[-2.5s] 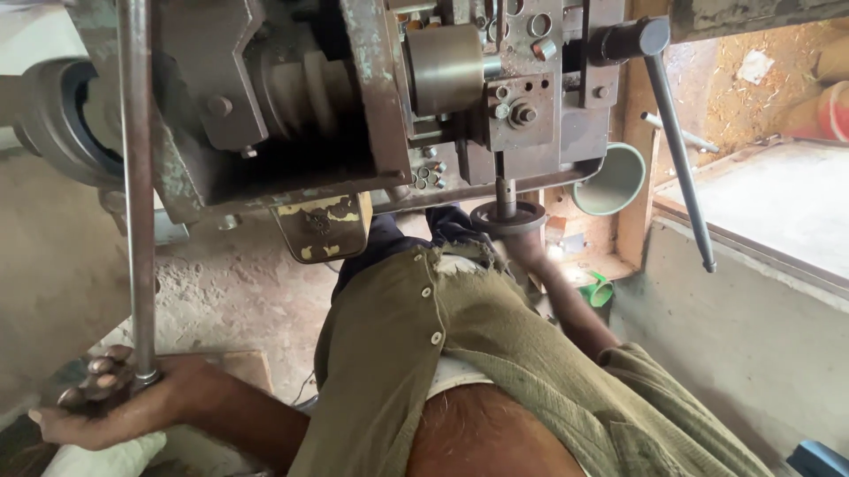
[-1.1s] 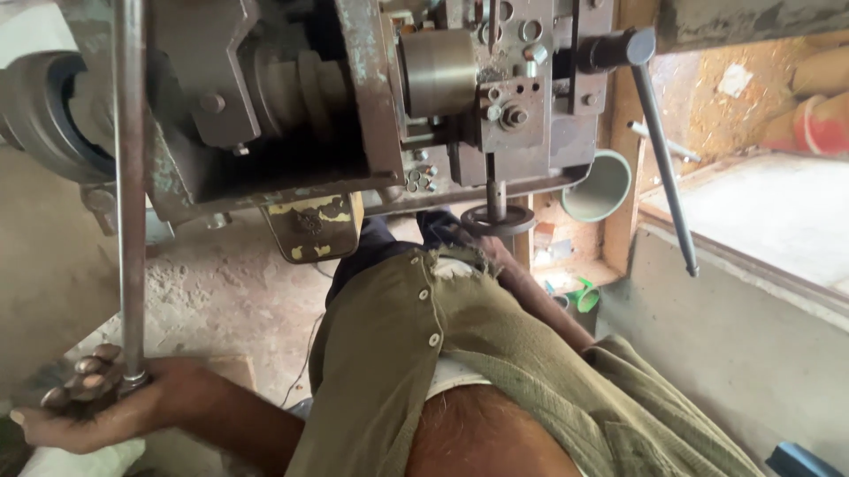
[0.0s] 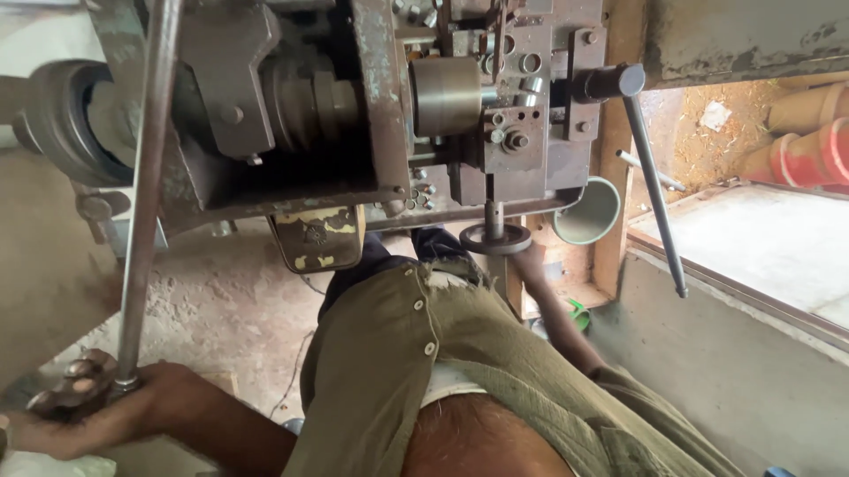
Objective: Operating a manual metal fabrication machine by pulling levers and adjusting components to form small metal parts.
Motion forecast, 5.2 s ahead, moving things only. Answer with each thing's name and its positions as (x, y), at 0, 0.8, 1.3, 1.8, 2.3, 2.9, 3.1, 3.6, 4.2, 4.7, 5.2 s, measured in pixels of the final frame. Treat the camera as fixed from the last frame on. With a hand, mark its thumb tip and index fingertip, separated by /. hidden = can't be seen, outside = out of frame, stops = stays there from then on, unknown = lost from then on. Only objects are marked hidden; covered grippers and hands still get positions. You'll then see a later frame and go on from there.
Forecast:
long steel lever: (145, 192) (149, 204) (139, 196) (166, 195) (141, 191) (146, 193) (147, 193) (141, 194) (143, 197) (136, 192) (136, 194)
left hand: (70, 394)/(7, 412) (81, 370)/(13, 418) (79, 378)/(17, 421) (122, 360)/(55, 421) (60, 405)/outside (80, 380)/(15, 418) (84, 371)/(16, 417) (73, 384)/(9, 417) (82, 368)/(18, 421) (75, 364)/(4, 422) (62, 396)/outside
right hand: (498, 249)/(494, 243) (549, 227)/(506, 234) (466, 249)/(464, 238) (485, 250)/(473, 241) (492, 266)/(484, 259) (547, 227)/(512, 230) (555, 227)/(512, 233) (550, 227)/(509, 236) (499, 269)/(489, 270) (476, 258)/(469, 242) (485, 259)/(476, 253)

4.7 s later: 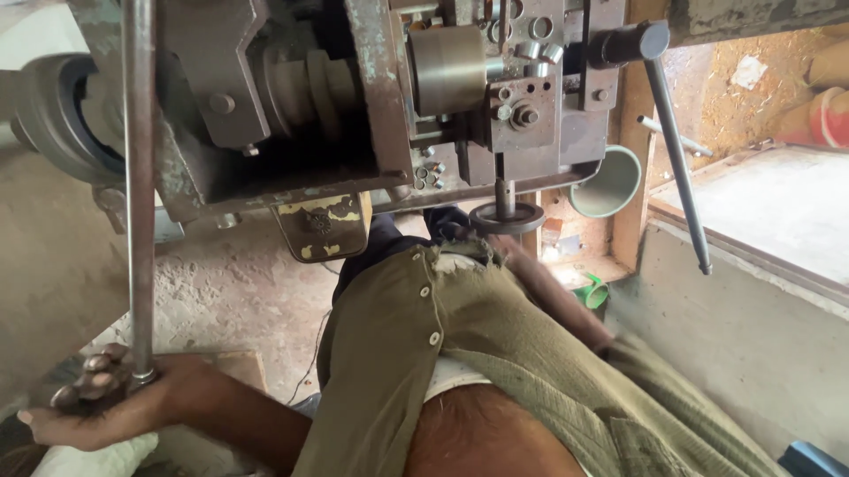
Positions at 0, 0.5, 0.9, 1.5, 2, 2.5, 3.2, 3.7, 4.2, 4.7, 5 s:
left hand: (97, 360)/(34, 418) (91, 388)/(36, 417) (102, 372)/(40, 413) (104, 363)/(49, 412) (123, 346)/(68, 415) (106, 358)/(37, 413) (63, 424)/(87, 386) (103, 362)/(49, 407) (108, 358)/(50, 407) (119, 353)/(43, 418) (106, 370)/(44, 402)
right hand: (491, 237)/(484, 221) (500, 239)/(491, 233) (571, 202)/(525, 211) (487, 224)/(485, 217) (483, 223)/(476, 219) (516, 237)/(505, 229) (574, 205)/(530, 213) (555, 206)/(519, 220) (513, 239)/(501, 237) (492, 240)/(473, 229) (511, 228)/(509, 221)

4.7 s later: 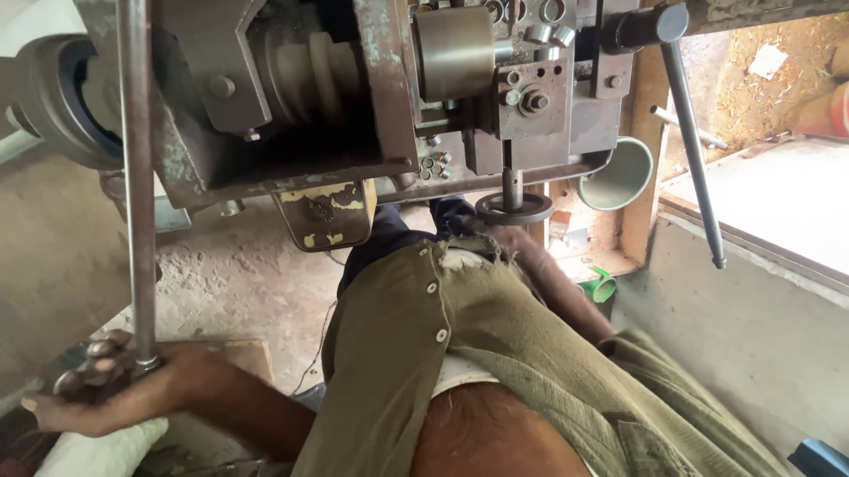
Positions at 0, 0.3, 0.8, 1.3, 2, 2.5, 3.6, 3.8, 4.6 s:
long steel lever: (139, 179) (144, 182) (151, 187) (141, 185) (156, 179) (147, 181) (151, 175) (146, 174) (165, 176)
left hand: (119, 344)/(43, 408) (106, 360)/(43, 392) (107, 353)/(46, 397) (117, 342)/(52, 412) (127, 328)/(70, 397) (105, 360)/(46, 404) (108, 354)/(50, 395) (102, 373)/(54, 391) (144, 336)/(84, 402)
right hand: (499, 231)/(479, 219) (519, 219)/(516, 212) (575, 196)/(533, 202) (575, 189)/(529, 198) (511, 232)/(499, 237) (502, 233)/(492, 217) (587, 192)/(536, 201) (583, 187)/(533, 200) (492, 220)/(482, 214)

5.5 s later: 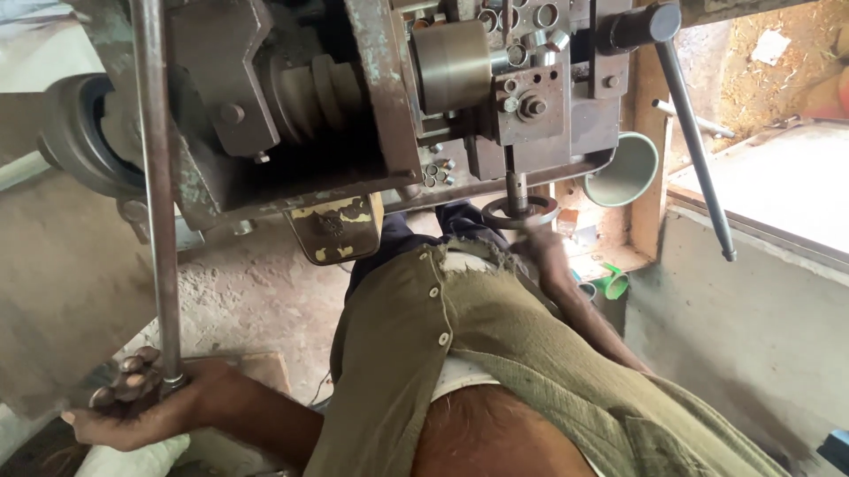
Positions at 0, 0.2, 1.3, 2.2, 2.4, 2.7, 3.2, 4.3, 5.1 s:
long steel lever: (159, 191) (159, 193) (159, 197) (158, 200) (155, 199) (160, 201) (158, 201) (172, 204) (155, 206)
left hand: (104, 410)/(74, 396) (92, 426)/(95, 386) (123, 355)/(72, 419) (102, 399)/(66, 399) (112, 388)/(67, 413) (121, 367)/(67, 420) (118, 396)/(68, 414) (151, 356)/(100, 418) (87, 440)/(101, 393)
right hand: (519, 229)/(510, 229) (575, 199)/(537, 204) (500, 224)/(492, 222) (521, 230)/(520, 215) (505, 220)/(501, 214) (569, 203)/(535, 206) (583, 196)/(535, 208) (501, 222)/(493, 214) (569, 202)/(529, 211)

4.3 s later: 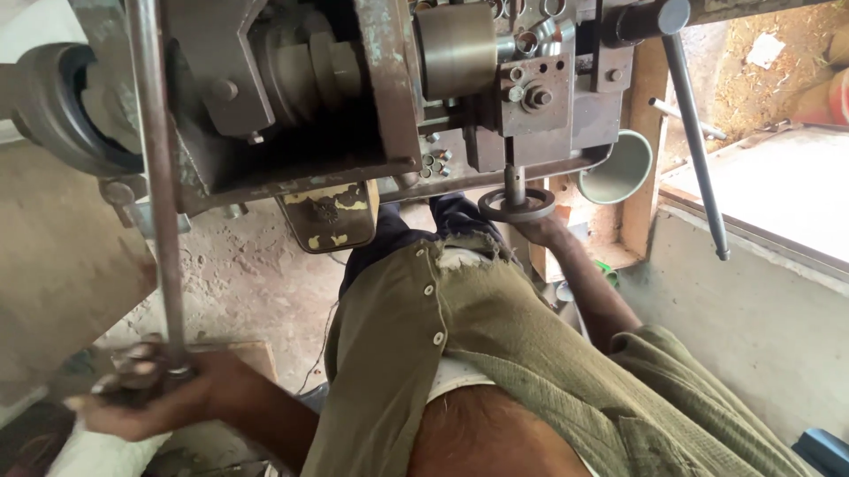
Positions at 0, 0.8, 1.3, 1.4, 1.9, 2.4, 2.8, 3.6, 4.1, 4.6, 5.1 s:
long steel lever: (161, 183) (143, 185) (142, 186) (141, 186) (146, 186) (165, 188) (144, 188) stops
left hand: (137, 342)/(82, 405) (69, 427)/(84, 379) (75, 425)/(81, 377) (86, 400)/(73, 388) (112, 345)/(54, 400) (153, 343)/(93, 401) (109, 348)/(47, 400) (107, 369)/(53, 401) (111, 361)/(60, 401) (111, 361)/(59, 401) (78, 403)/(51, 374)
right hand: (499, 213)/(491, 205) (570, 195)/(528, 203) (581, 188)/(528, 200) (580, 187)/(527, 198) (499, 205)/(498, 209) (508, 208)/(491, 203) (527, 225)/(518, 223) (577, 187)/(532, 197) (532, 204)/(512, 206) (493, 229)/(491, 220) (498, 230)/(491, 227)

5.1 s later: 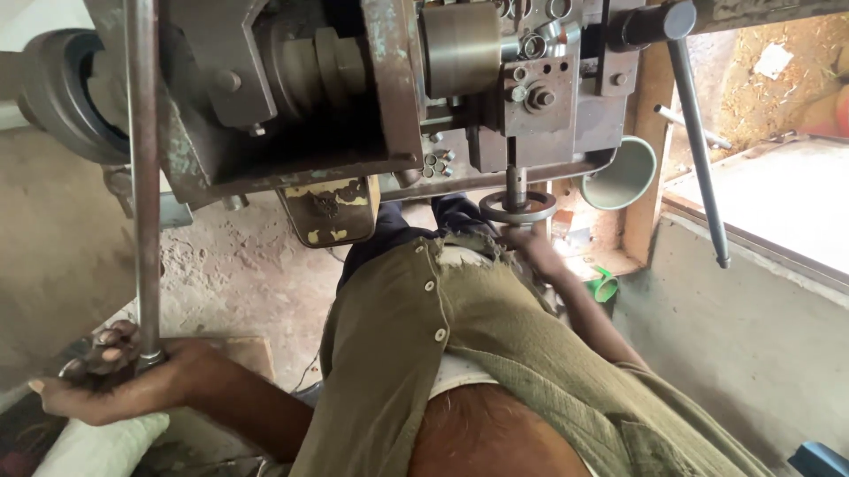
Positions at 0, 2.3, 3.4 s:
left hand: (74, 392)/(47, 362) (98, 354)/(39, 384) (65, 415)/(80, 367)
right hand: (500, 229)/(493, 226) (529, 229)/(508, 215) (581, 191)/(533, 199)

